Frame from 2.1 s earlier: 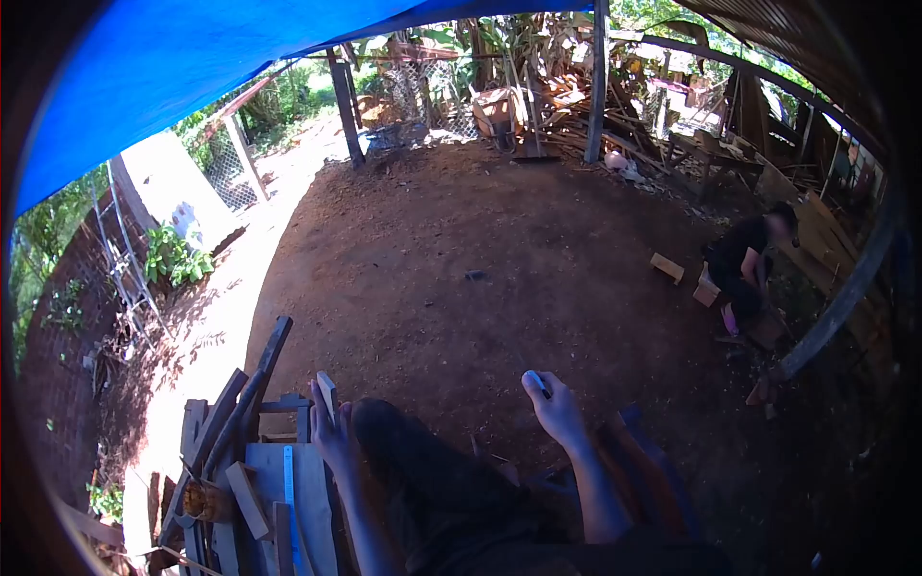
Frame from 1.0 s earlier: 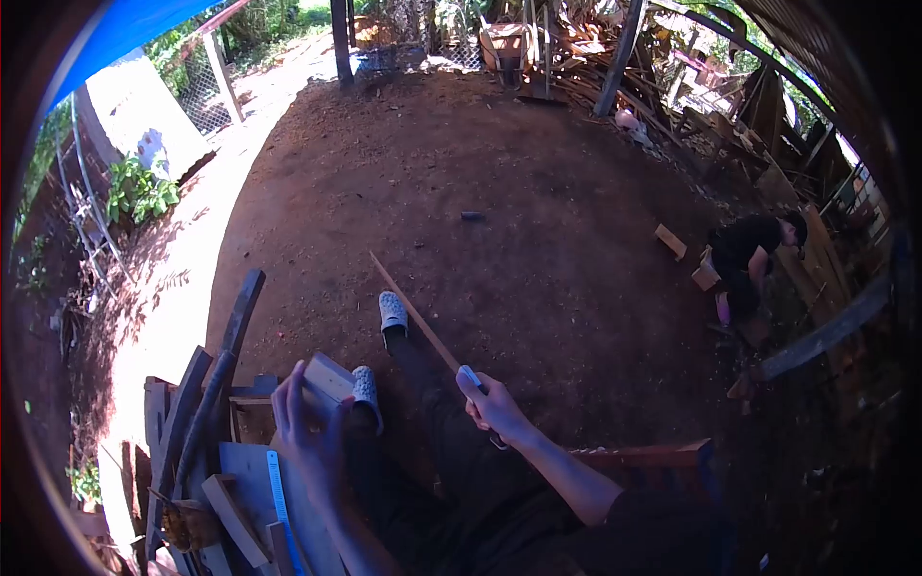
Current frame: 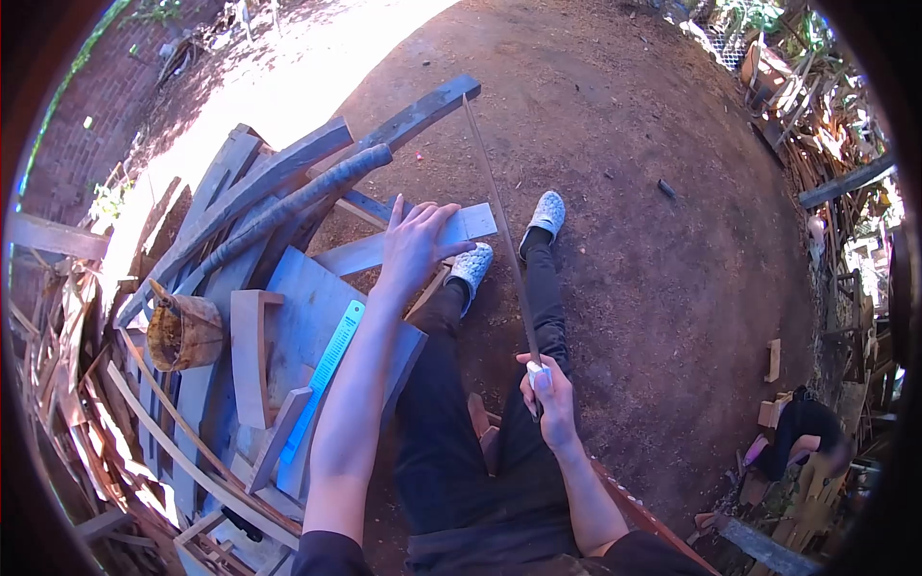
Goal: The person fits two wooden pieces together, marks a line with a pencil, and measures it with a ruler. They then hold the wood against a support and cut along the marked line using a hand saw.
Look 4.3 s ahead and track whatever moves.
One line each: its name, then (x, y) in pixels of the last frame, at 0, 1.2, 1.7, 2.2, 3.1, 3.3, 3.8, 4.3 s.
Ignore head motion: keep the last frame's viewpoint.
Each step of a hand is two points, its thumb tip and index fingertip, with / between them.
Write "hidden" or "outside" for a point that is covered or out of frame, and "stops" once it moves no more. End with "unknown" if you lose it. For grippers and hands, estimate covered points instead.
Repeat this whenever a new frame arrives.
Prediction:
hand saw: (511, 259) (517, 293) (501, 316) (498, 320) (491, 293) (492, 300) (500, 322) (499, 299)
left hand: (473, 246)/(451, 204) (479, 264)/(465, 223) (483, 258)/(448, 230) (486, 259)/(448, 232) (467, 231)/(454, 221) (447, 213)/(442, 196) (444, 216)/(437, 222) (459, 218)/(448, 218)
right hand: (543, 369)/(521, 355) (539, 384)/(508, 377) (514, 401)/(494, 396) (509, 401)/(496, 399) (498, 372)/(483, 371) (500, 373)/(483, 373) (515, 397)/(493, 399) (516, 374)/(500, 377)

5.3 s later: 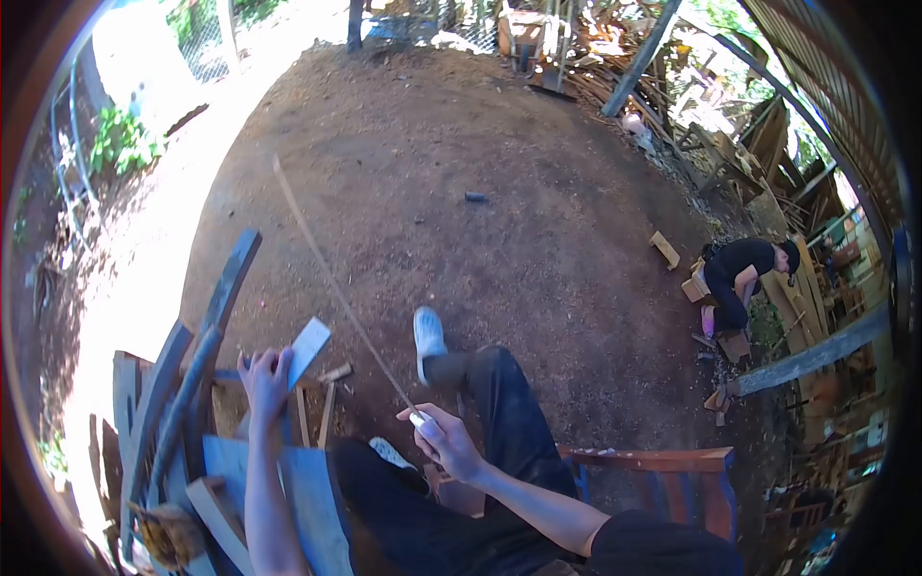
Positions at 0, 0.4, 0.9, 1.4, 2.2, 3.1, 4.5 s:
hand saw: (363, 331) (415, 193) (484, 53) (381, 34) (143, 148) (98, 312) (81, 350)
short flat wooden plank with pencil line: (281, 377) (282, 312) (301, 299) (219, 268) (189, 221) (102, 309) (109, 397)
left hand: (286, 351)/(282, 361) (292, 279)/(286, 294) (347, 248)/(313, 268) (241, 242)/(219, 279) (183, 195)/(182, 221) (91, 284)/(88, 320) (97, 417)/(108, 440)
right hand: (416, 419)/(400, 417) (451, 280)/(419, 295) (538, 83)/(547, 112) (388, 33)/(415, 45) (174, 122)/(183, 112) (108, 263)/(110, 256) (78, 307)/(93, 305)

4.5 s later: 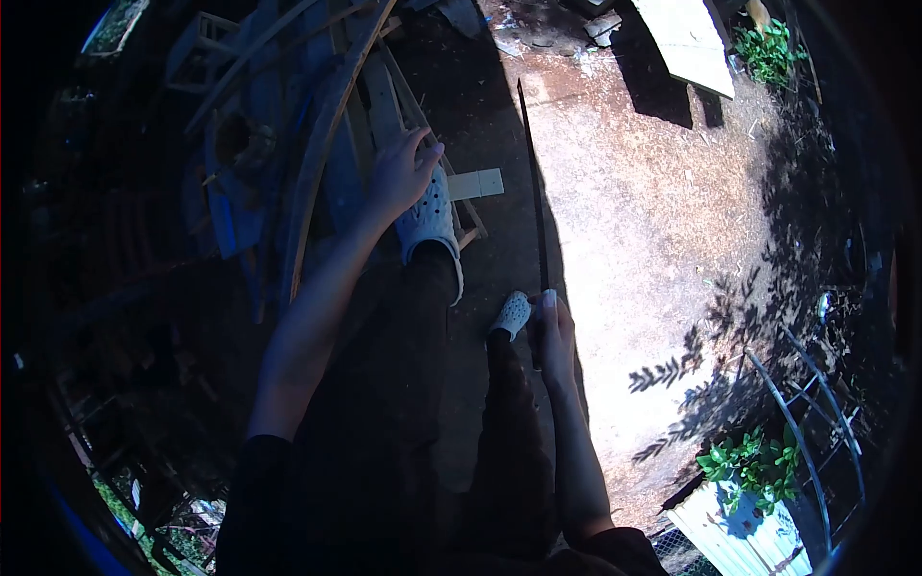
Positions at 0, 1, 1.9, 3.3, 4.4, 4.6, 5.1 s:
hand saw: (540, 223) (493, 240) (488, 227) (487, 234) (490, 237) (489, 236) (487, 213)
left hand: (441, 150)/(426, 130) (455, 178)/(454, 165) (458, 181)/(454, 177) unknown
right hand: (552, 293)/(529, 302) (504, 304)/(497, 311) (498, 286)/(493, 296) (494, 294)/(487, 304) (499, 319)/(500, 324) (496, 313)/(498, 326) (497, 271)/(499, 286)

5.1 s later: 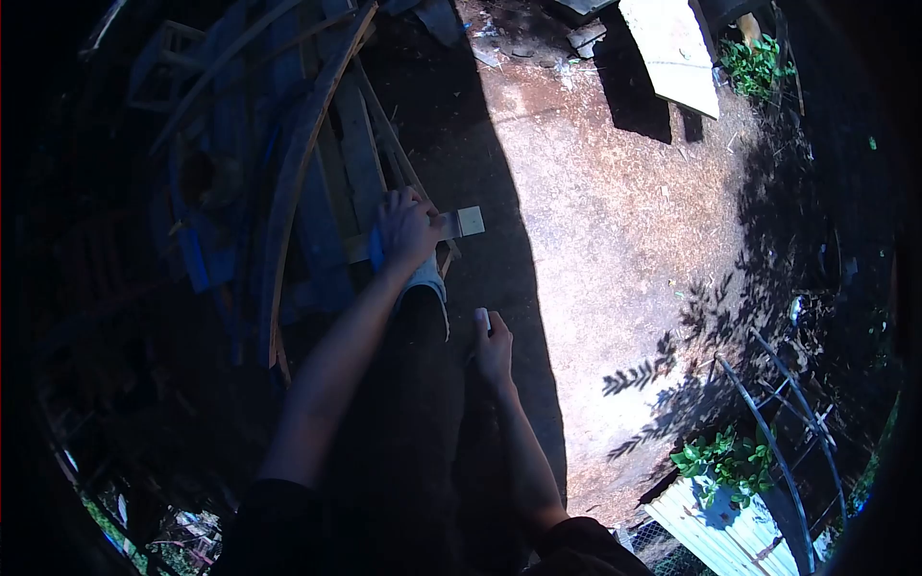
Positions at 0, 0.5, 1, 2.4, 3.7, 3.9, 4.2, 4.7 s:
hand saw: (465, 252) (475, 282) (468, 247) (472, 287) (468, 286) (465, 250) (464, 246) (460, 237)
left hand: (439, 221)/(432, 215) (438, 221)/(433, 215) (440, 227)/(434, 221) (439, 223)/(436, 218) (438, 222)/(434, 218) (437, 220)/(433, 216) (440, 223)/(435, 217) (445, 240)/(436, 211)
right hand: (477, 313)/(478, 324) (494, 348)/(493, 368) (472, 295)/(471, 322) (483, 359)/(480, 362) (475, 356)/(472, 359) (471, 300)/(470, 311) (466, 297)/(459, 311) (465, 286)/(465, 301)

